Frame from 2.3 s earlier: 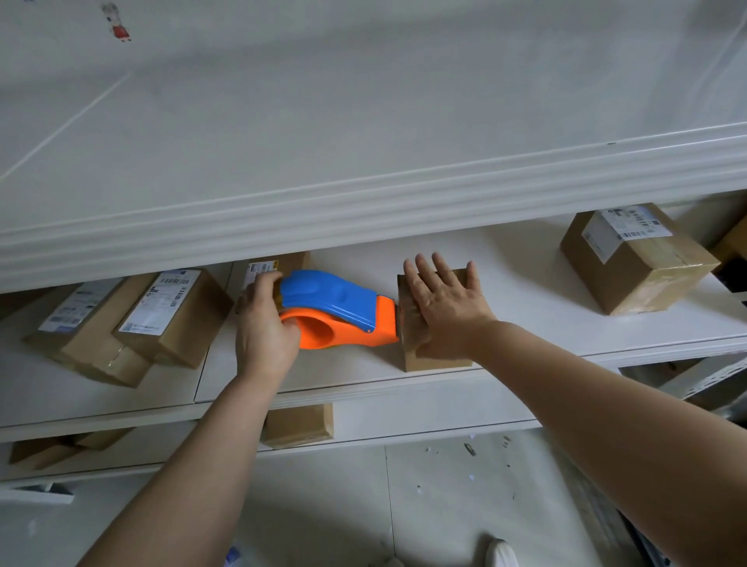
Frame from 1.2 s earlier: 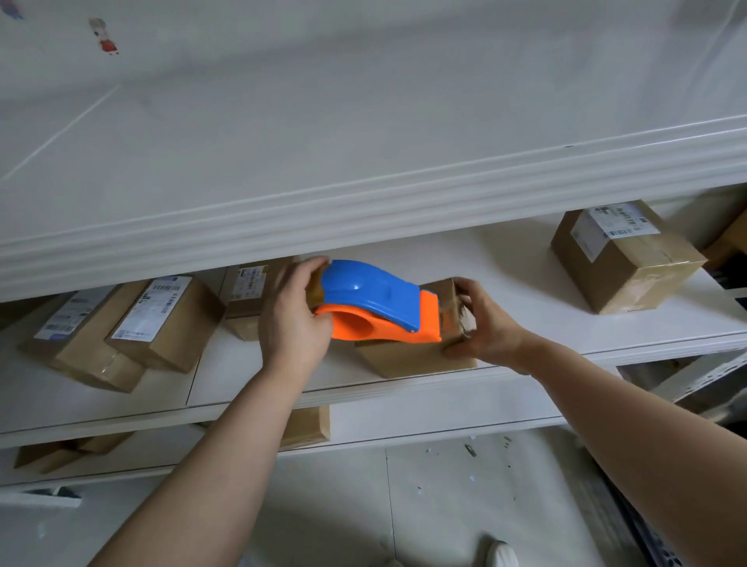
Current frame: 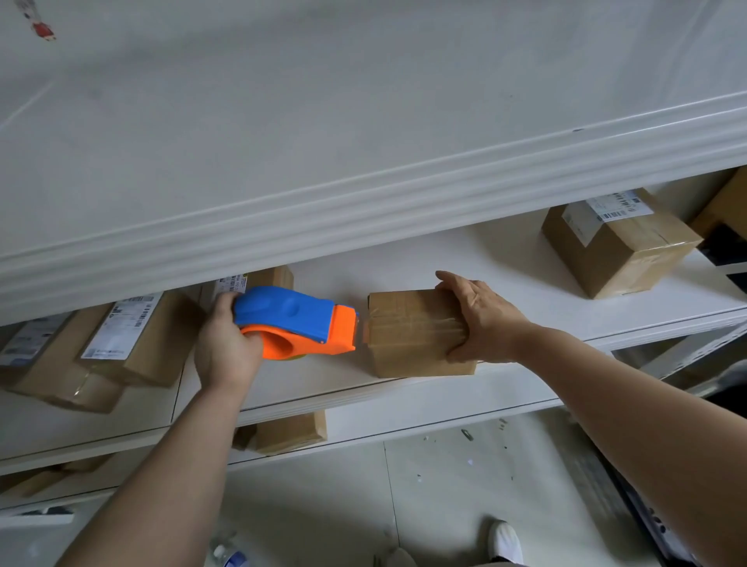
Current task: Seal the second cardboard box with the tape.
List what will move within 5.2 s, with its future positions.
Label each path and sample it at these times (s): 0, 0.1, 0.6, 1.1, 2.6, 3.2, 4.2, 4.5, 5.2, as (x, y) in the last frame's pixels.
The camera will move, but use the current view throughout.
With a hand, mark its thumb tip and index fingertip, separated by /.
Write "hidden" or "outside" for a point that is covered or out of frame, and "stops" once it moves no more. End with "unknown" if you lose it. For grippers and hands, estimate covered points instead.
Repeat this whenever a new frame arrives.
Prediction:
blue and orange tape dispenser: (292, 324) (304, 329) (307, 333) (316, 351) (362, 309) (351, 316) stops
small cardboard box with label: (420, 332) (420, 332) (426, 332) (453, 322) (454, 323) (453, 320) (450, 317) (445, 302) (440, 299)
left hand: (251, 333)/(246, 295) (259, 342)/(254, 305) (262, 342)/(254, 305) (282, 374)/(282, 303) (334, 348)/(362, 297) (380, 334)/(396, 295) (423, 302)/(404, 298) (399, 313)/(398, 305) (456, 311)/(439, 296)
right hand: (448, 358)/(437, 271) (447, 355)/(437, 270) (381, 372)/(382, 292) (413, 348)/(381, 281) (421, 341)/(400, 283) (423, 355)/(416, 273) (510, 289)/(496, 308) (495, 290)/(507, 286) (476, 278)/(475, 261)

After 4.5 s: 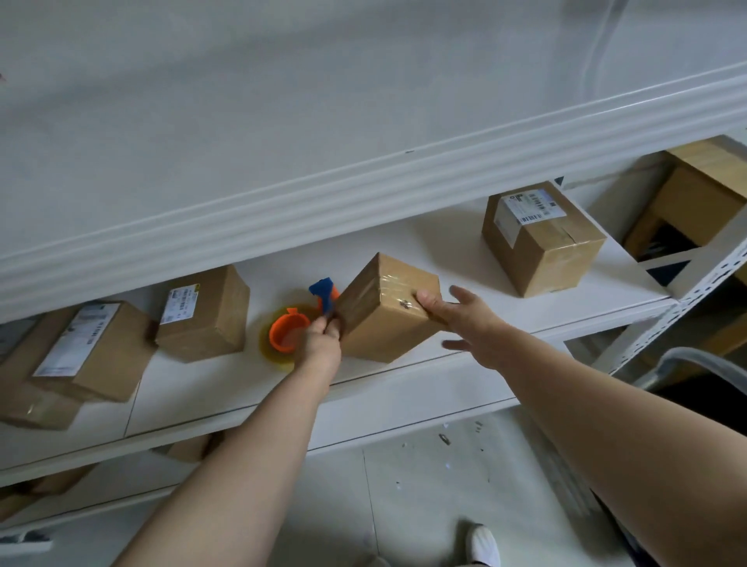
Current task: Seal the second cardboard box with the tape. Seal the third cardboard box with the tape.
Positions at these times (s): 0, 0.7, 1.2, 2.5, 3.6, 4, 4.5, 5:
blue and orange tape dispenser: (298, 327) (298, 327) (298, 327) (298, 327) (298, 327) (298, 327) (299, 322) (330, 293)
small cardboard box with label: (385, 307) (378, 305) (379, 303) (392, 318) (464, 240) (469, 249) stops
small cardboard box with hole: (203, 313) (203, 313) (203, 313) (203, 313) (203, 313) (203, 313) (203, 313) (215, 322)
left hand: (334, 320)/(337, 312) (381, 314)/(371, 302) (387, 305)/(372, 293) (363, 307)/(376, 316) (377, 309)/(375, 300) (295, 347)/(300, 336) (169, 365)/(173, 352) (204, 313)/(187, 300)
right hand: (415, 294)/(439, 290) (400, 283)/(404, 267) (397, 281)/(403, 265) (403, 306)/(412, 283) (470, 265)/(451, 234) (355, 335)/(335, 338) (288, 369)/(274, 340) (331, 319)/(303, 296)

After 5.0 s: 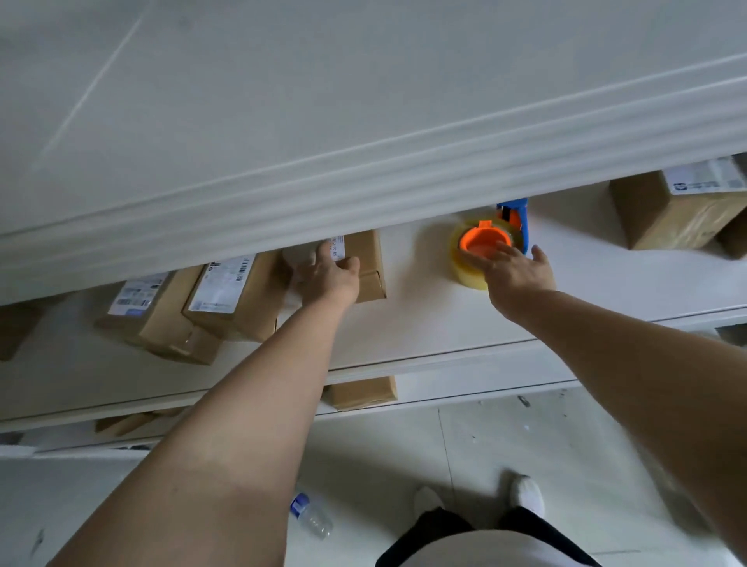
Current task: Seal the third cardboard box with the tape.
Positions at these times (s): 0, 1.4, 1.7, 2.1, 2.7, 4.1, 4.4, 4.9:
blue and orange tape dispenser: (491, 241) (507, 241) (507, 241) (507, 241) (507, 241) (508, 230) (571, 255) (546, 472)
small cardboard box with hole: (354, 267) (394, 300) (380, 295) (383, 297) (399, 302) (410, 281) stops
left hand: (351, 256)/(327, 240) (337, 283)/(341, 305) (320, 297)/(319, 292) (333, 294)/(349, 298) (393, 343)/(347, 300) (543, 250)/(517, 228) (572, 271)/(551, 246) (552, 500)/(539, 426)
right hand: (498, 272)/(460, 243) (443, 303)/(441, 263) (430, 302)/(421, 265) (416, 289)/(411, 261) (397, 259)/(415, 241) (643, 267)/(620, 262) (628, 291)/(611, 286) (611, 376)/(572, 402)

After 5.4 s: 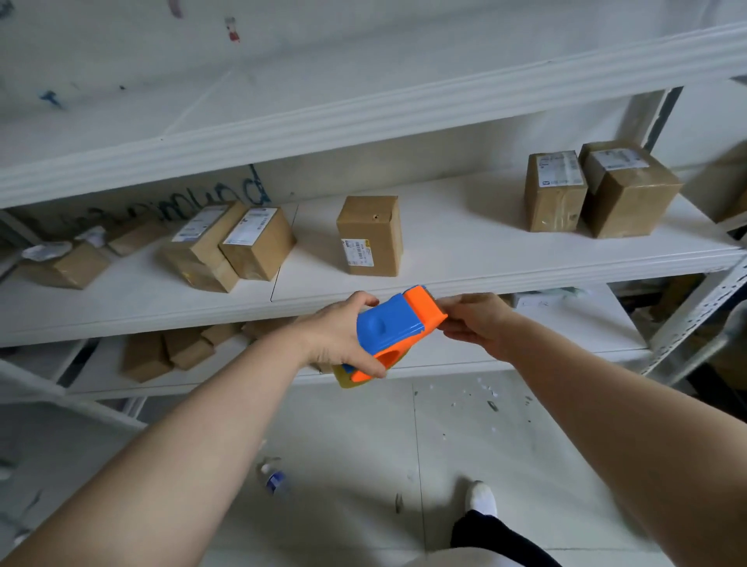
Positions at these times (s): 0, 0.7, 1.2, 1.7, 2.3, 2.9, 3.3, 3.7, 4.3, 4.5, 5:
blue and orange tape dispenser: (389, 332) (330, 284) (282, 255) (286, 219) (295, 213) (297, 223) (297, 222) (302, 230) (312, 235) (313, 237) (319, 225)
left hand: (384, 375)/(380, 306) (321, 304)/(314, 278) (263, 270)/(266, 246) (267, 225)/(274, 203) (270, 221)/(282, 205) (274, 230)/(285, 208) (277, 229)/(286, 209) (282, 239)/(288, 222) (297, 246)/(300, 228) (294, 247)/(301, 230) (295, 237)/(306, 212)
right hand: (434, 307)/(432, 311) (430, 238)/(429, 248) (416, 214)/(417, 221) (413, 198)/(414, 208) (414, 201)/(413, 210) (413, 211)/(413, 219) (409, 216)/(410, 224) (401, 221)/(405, 229) (370, 191)/(389, 212) (362, 196)/(402, 191) (365, 246)/(374, 194)

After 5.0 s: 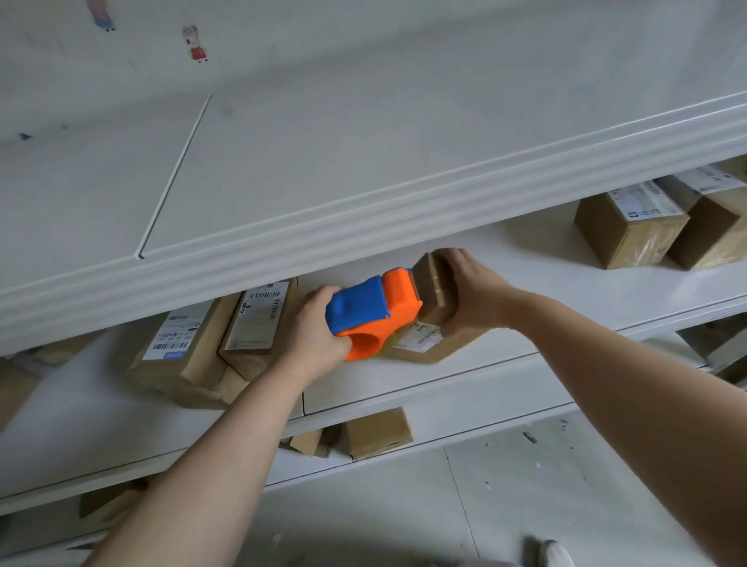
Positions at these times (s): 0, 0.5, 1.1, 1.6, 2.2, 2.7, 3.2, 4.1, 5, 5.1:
blue and orange tape dispenser: (371, 312) (492, 291) (366, 305) (365, 305) (365, 299) (370, 318) (377, 324) (490, 269) (389, 320) (389, 320)
small cardboard box with hole: (437, 311) (481, 340) (479, 319) (478, 319) (478, 318) (477, 322) (486, 319) (502, 325) (496, 310) (496, 310)
left hand: (342, 337)/(351, 296) (456, 304)/(457, 249) (329, 313)/(319, 279) (323, 313)/(320, 282) (323, 305)/(319, 273) (330, 325)/(325, 295) (334, 335)/(329, 312) (444, 282)/(441, 257) (363, 335)/(335, 315) (363, 332)/(338, 307)
right hand: (441, 333)/(434, 256) (518, 344)/(522, 261) (517, 340)/(501, 264) (516, 341)/(503, 267) (516, 342)/(504, 269) (510, 335)/(498, 273) (465, 366)/(454, 283) (526, 332)/(515, 251) (523, 334)/(510, 259) (520, 336)/(513, 243)

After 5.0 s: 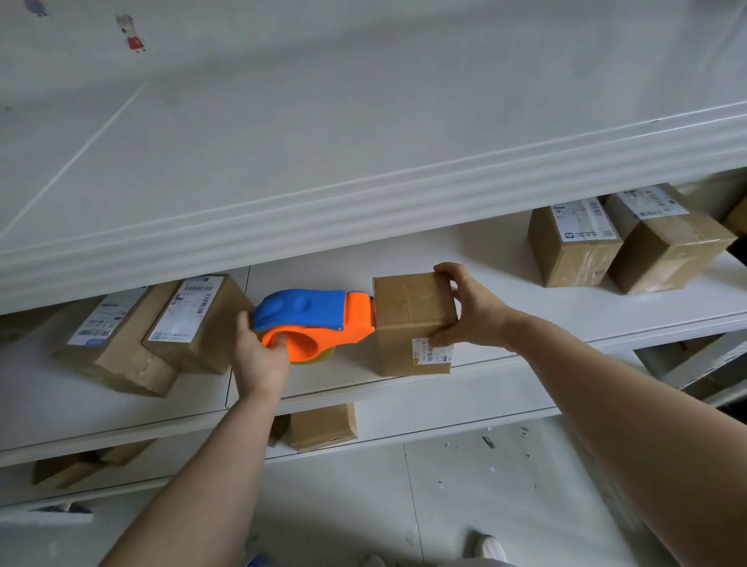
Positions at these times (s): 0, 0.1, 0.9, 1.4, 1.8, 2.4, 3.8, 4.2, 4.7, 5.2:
blue and orange tape dispenser: (310, 324) (310, 323) (346, 293) (368, 301) (238, 317) (286, 336) (349, 300) (269, 307) (309, 328) (294, 353)
small cardboard box with hole: (414, 323) (413, 322) (377, 344) (391, 352) (391, 337) (390, 337) (405, 343) (406, 331) (405, 331) (421, 331)
left hand: (280, 338)/(255, 315) (280, 334)/(258, 308) (291, 303)/(278, 257) (323, 301)/(316, 261) (200, 323)/(184, 301) (245, 340)/(237, 315) (294, 305)/(294, 260) (223, 311)/(221, 277) (268, 330)/(265, 300) (266, 374)/(263, 317)
right hand: (429, 349)/(433, 272) (427, 351)/(436, 257) (406, 350)/(406, 273) (415, 360)/(421, 278) (419, 360)/(419, 283) (416, 360)/(418, 282) (404, 354)/(406, 269) (408, 355)/(404, 276) (402, 359)/(401, 268) (388, 361)/(356, 296)

